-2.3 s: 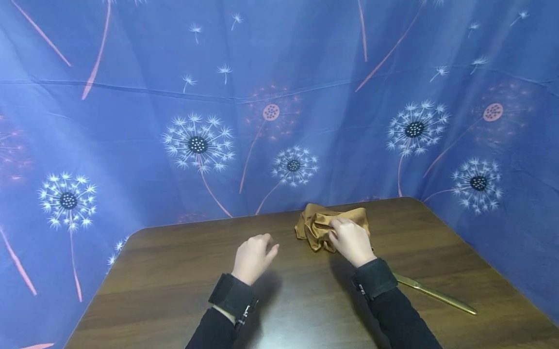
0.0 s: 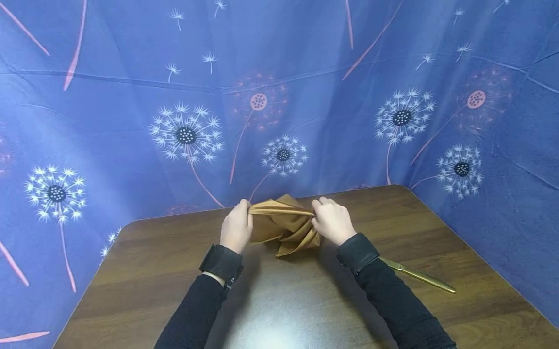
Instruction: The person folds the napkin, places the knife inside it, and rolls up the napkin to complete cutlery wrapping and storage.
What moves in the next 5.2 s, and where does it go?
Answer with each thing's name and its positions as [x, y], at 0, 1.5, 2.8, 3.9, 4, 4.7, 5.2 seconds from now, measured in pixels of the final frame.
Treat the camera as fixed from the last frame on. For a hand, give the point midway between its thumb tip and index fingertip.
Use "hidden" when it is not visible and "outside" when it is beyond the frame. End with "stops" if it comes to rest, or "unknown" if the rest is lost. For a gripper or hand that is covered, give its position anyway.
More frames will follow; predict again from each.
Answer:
golden-brown cloth napkin: [284, 224] [261, 220] [245, 198] [265, 251] stops
left hand: [254, 212] [172, 215] [76, 171] [171, 212] [175, 214] [183, 257] [180, 277]
right hand: [323, 216] [344, 202] [394, 127] [345, 183] [341, 185] [345, 211] [364, 243]

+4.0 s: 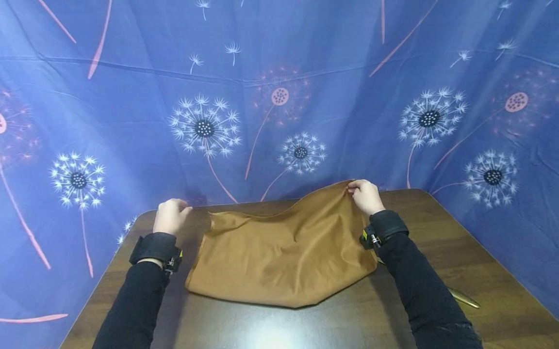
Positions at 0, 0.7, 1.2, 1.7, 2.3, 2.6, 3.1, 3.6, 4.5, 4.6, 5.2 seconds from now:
golden-brown cloth napkin: [283, 252] [281, 252] [282, 252] [283, 252] [284, 250] [283, 237] [279, 238] [281, 240] [283, 242] [283, 243] [281, 239]
left hand: [191, 208] [197, 251] [194, 271] [192, 297] [194, 259] [190, 231] [189, 215] [196, 228] [192, 292] [192, 293] [181, 255]
right hand: [361, 187] [363, 214] [382, 249] [385, 275] [382, 241] [382, 212] [373, 196] [367, 210] [382, 258] [382, 259] [382, 228]

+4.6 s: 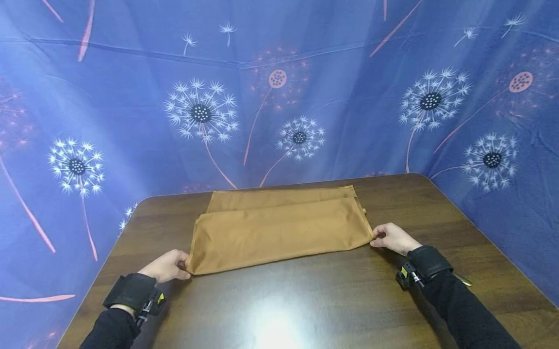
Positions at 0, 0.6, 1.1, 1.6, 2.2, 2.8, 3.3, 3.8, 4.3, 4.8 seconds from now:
golden-brown cloth napkin: [281, 229] [279, 224] [282, 239] [284, 250] [287, 250] [284, 246] [283, 247] [284, 251] [284, 254] [283, 257]
left hand: [194, 277] [181, 241] [184, 267] [187, 299] [232, 259] [281, 276] [283, 282] [287, 297] [287, 310] [283, 310]
right hand: [378, 243] [380, 213] [385, 233] [387, 262] [354, 219] [300, 216] [300, 214] stops

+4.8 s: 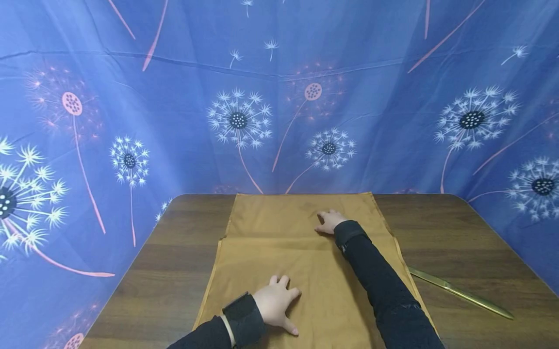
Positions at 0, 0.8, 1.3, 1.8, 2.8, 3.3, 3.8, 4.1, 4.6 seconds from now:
golden-brown cloth napkin: [306, 264] [309, 266] [310, 265] [309, 266] [310, 259] [306, 264] [326, 265] [327, 265] [321, 263]
left hand: [303, 316] [236, 256] [235, 259] [235, 259] [219, 260] [215, 266] [205, 272] [201, 271] [189, 284]
right hand: [322, 221] [258, 314] outside outside [288, 287] [348, 261] [390, 244] [413, 237] [407, 219]

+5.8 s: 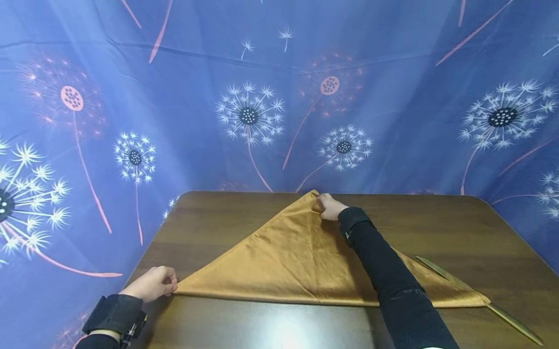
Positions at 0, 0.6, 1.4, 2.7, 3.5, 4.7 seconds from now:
golden-brown cloth napkin: [306, 260] [308, 262] [324, 285] [323, 288] [326, 286] [320, 287]
left hand: [177, 292] [176, 299] [178, 315] [199, 306] [283, 249] [296, 235]
right hand: [326, 208] [332, 220] [342, 230] [337, 224] stops

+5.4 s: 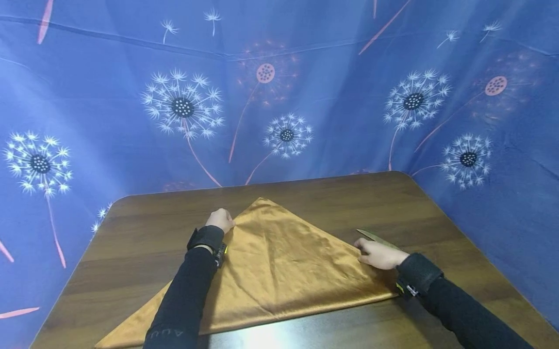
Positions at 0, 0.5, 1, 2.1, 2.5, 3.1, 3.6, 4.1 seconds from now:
left hand: [236, 225] [236, 226] [236, 225] [241, 250] [258, 298] [258, 313] [196, 323] [142, 330]
right hand: [362, 256] [422, 290] unknown

